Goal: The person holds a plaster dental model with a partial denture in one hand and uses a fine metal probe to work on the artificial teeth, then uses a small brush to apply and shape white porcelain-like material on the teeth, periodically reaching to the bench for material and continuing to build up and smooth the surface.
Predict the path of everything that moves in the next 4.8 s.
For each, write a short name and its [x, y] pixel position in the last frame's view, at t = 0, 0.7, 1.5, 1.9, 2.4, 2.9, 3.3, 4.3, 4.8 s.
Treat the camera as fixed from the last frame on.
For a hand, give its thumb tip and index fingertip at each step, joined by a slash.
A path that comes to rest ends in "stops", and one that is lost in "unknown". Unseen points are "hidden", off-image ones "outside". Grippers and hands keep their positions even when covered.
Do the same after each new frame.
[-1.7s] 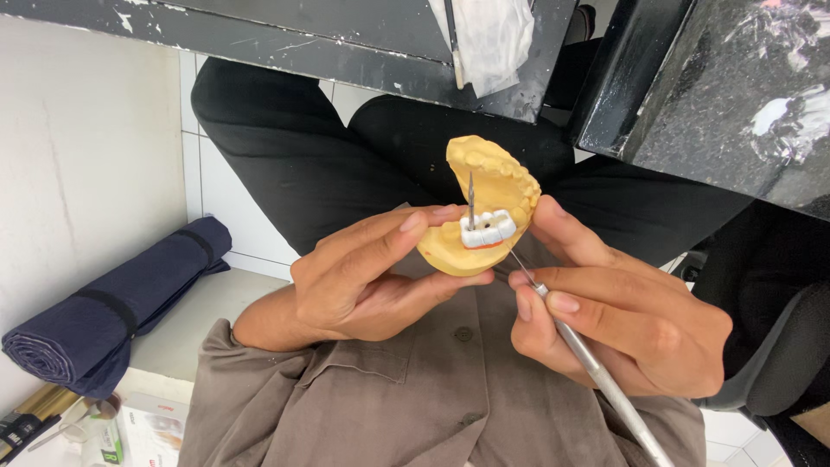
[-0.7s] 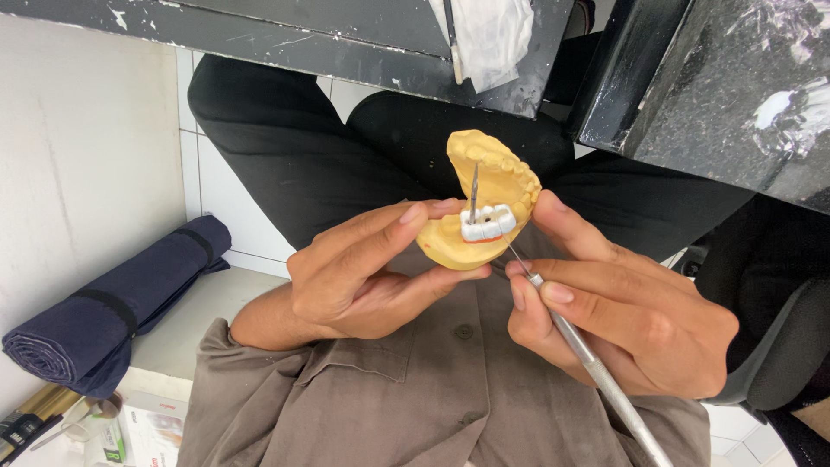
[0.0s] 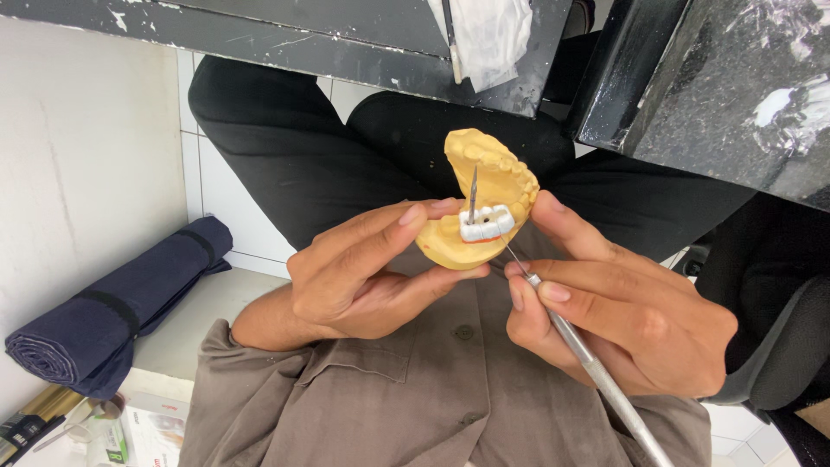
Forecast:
yellow plaster dental model with white teeth: [486, 206] [502, 206] [504, 188] [491, 192] [489, 189] [488, 191] [489, 190] [479, 182] [450, 204]
silver metal probe with fine blade: [594, 367] [652, 353] [618, 365] [607, 371] [611, 367] [609, 369] [613, 371] outside hidden
left hand: [474, 276]/[430, 200] [484, 263]/[442, 180] [493, 253]/[443, 187] [480, 259]/[431, 195] [485, 252]/[433, 190] [483, 253]/[431, 191] [482, 256]/[430, 192] [461, 234]/[427, 145] [437, 246]/[393, 165]
right hand: [510, 279]/[552, 269] [554, 279]/[604, 255] [530, 273]/[578, 260] [523, 279]/[571, 271] [519, 274]/[563, 268] [518, 272]/[563, 267] [519, 269]/[562, 266] outside/[799, 272] unknown

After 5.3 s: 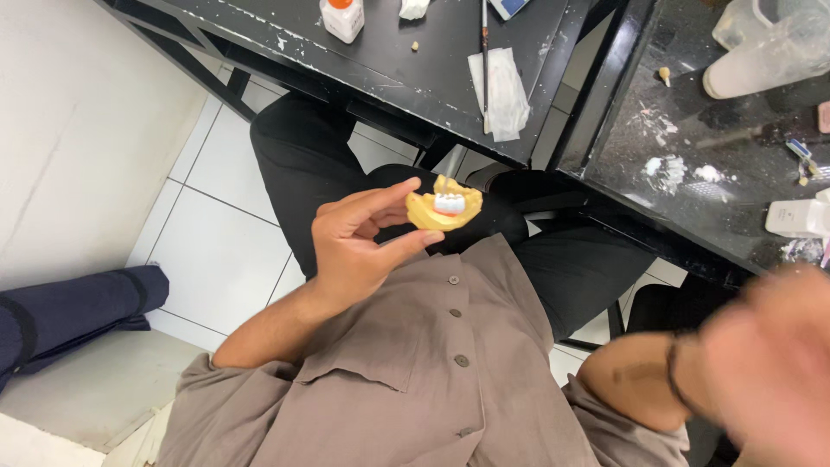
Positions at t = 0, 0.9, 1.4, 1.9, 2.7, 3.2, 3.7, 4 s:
yellow plaster dental model with white teeth: [445, 206] [399, 167] [434, 186] [434, 193] [408, 173] [406, 170] [444, 182] [479, 196]
small black-handled brush: [485, 54] [497, 95] hidden hidden [529, 114] [522, 116] [588, 217] [536, 202]
left hand: [432, 236]/[418, 178] [394, 203]/[369, 145] [419, 218]/[405, 159] [418, 221]/[408, 165] [399, 204]/[380, 147] [399, 202]/[378, 143] [430, 220]/[411, 160] [464, 239]/[442, 182]
right hand: [796, 316]/[802, 314] [508, 35]/[500, 21] unknown

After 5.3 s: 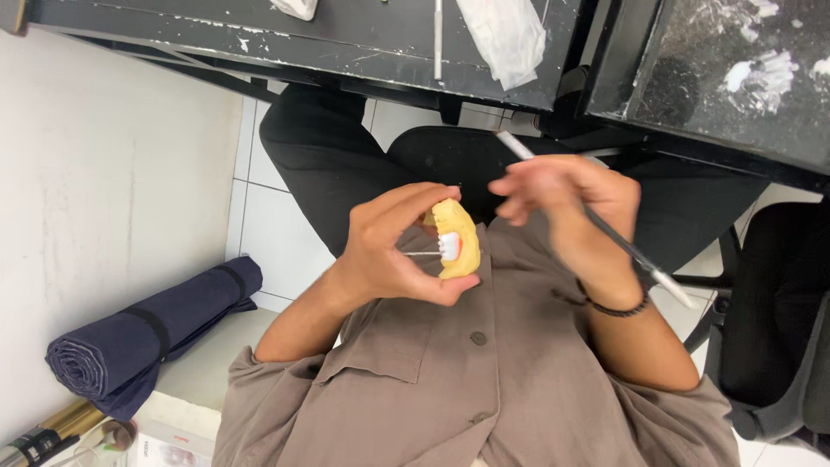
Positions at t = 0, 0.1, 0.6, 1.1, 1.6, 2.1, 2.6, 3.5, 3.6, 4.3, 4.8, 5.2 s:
yellow plaster dental model with white teeth: [454, 240] [447, 242] [453, 272] [448, 283] [451, 284] stops
small black-handled brush: [597, 219] [642, 220] [630, 329] [588, 355] [601, 354] [602, 361] stops
left hand: [469, 273]/[453, 192] [460, 281]/[453, 200] [453, 316]/[470, 222] [442, 326]/[467, 240] [443, 328]/[470, 240] [447, 325]/[469, 239] stops
right hand: [521, 189]/[517, 175] [555, 191]/[555, 176] [535, 301]/[551, 293] [516, 324]/[528, 318] [514, 338]/[528, 318] [508, 314]/[536, 312] [501, 310]/[525, 305] stops

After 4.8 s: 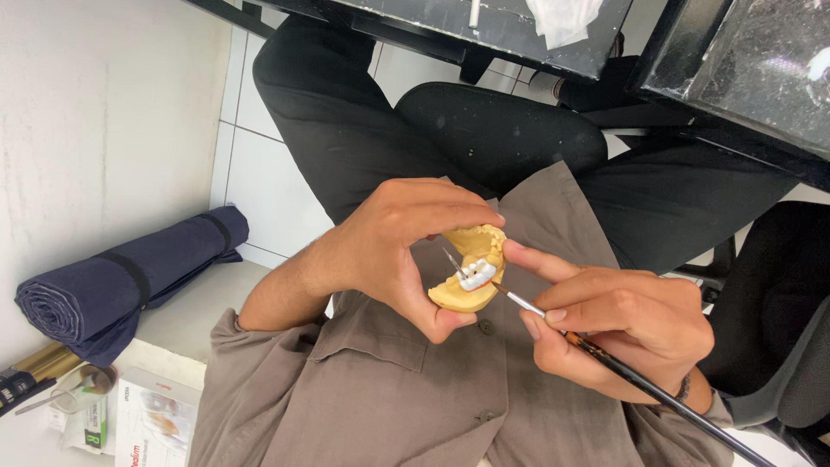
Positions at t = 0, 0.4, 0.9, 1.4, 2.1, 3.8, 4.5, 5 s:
yellow plaster dental model with white teeth: [472, 269] [472, 269] [471, 269] [471, 269] [468, 269] [440, 201] [381, 198] [392, 201]
small black-handled brush: [626, 374] [625, 374] [624, 374] [622, 374] [619, 373] outside [554, 24] [656, 132]
left hand: [462, 308]/[493, 220] [462, 309]/[494, 221] [462, 308]/[492, 221] [461, 308]/[492, 221] [457, 309]/[487, 221] [433, 238]/[458, 168] [383, 234]/[395, 162] [395, 238]/[409, 163]
right hand: [528, 308]/[555, 311] [527, 307]/[552, 309] [525, 308]/[552, 311] [523, 307]/[550, 310] [522, 308]/[546, 313] outside [542, 21]/outside [633, 95]/[622, 77]

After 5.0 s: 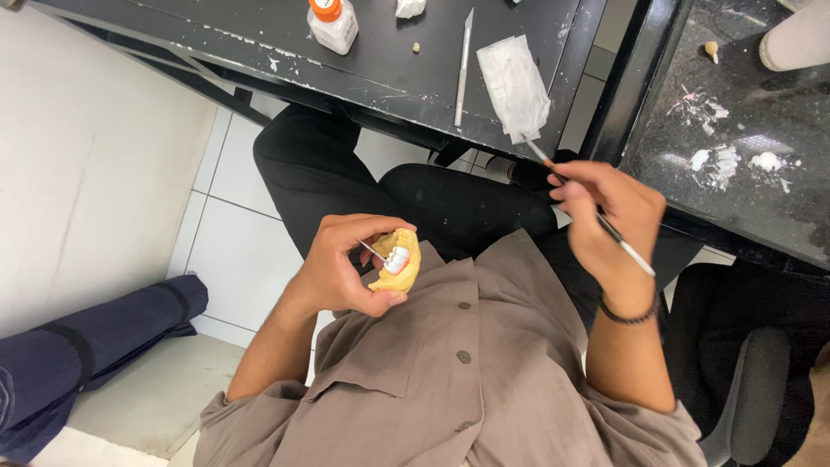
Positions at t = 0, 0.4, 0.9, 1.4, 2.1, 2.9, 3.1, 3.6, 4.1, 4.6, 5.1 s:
yellow plaster dental model with white teeth: [396, 261] [426, 274] [409, 270] [403, 265] [446, 262] [487, 263] [501, 255] [506, 275] [514, 301] [481, 274] [501, 286]
small black-handled brush: [590, 208] [570, 225] [533, 115] [576, 91] [609, 315] [639, 322] [649, 328] [616, 277] [613, 274] [569, 331] [570, 350]
left hand: [398, 292]/[410, 230] [424, 308]/[438, 242] [411, 303]/[423, 238] [405, 298]/[414, 233] [450, 301]/[453, 228] [473, 265]/[492, 220] [477, 245]/[494, 220] [491, 294]/[532, 228] [506, 344]/[542, 280] [507, 292]/[501, 297] [523, 324]/[516, 339]
right hand: [571, 183]/[563, 171] [544, 194]/[555, 195] [520, 103]/[521, 91] [551, 70]/[552, 70] [533, 290]/[545, 280] [567, 283]/[575, 274] [583, 286]/[586, 279] [569, 249]/[535, 217] [536, 268]/[512, 246] [508, 297]/[511, 262] [519, 294]/[531, 268]

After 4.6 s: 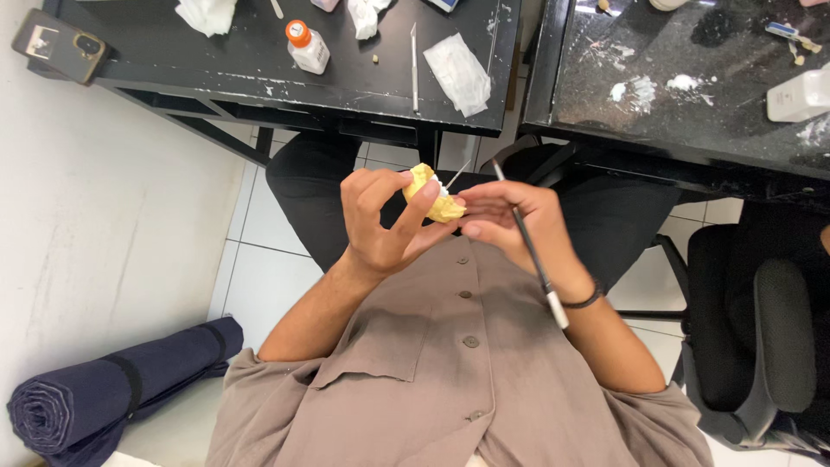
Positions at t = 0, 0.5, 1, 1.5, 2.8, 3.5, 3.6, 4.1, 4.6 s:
yellow plaster dental model with white teeth: [434, 196] [456, 207] [469, 257] [477, 269] [391, 156] [453, 140] [460, 142] [475, 174] [479, 192]
small black-handled brush: [528, 243] [533, 261] [562, 262] [566, 261] outside [564, 135] [570, 141] [571, 199] [578, 227]
left hand: [459, 208]/[436, 187] [482, 238]/[456, 222] [451, 303]/[458, 187] [468, 313]/[487, 226] [412, 188]/[394, 114] [450, 170]/[473, 112] [457, 175]/[479, 110] [472, 217]/[501, 124] [479, 236]/[507, 152]
right hand: [469, 222]/[466, 193] [480, 220]/[486, 196] [495, 252]/[504, 224] [502, 263]/[504, 232] outside [517, 125]/[530, 119] [520, 136]/[530, 123] [519, 193]/[529, 169] [521, 207]/[535, 187]

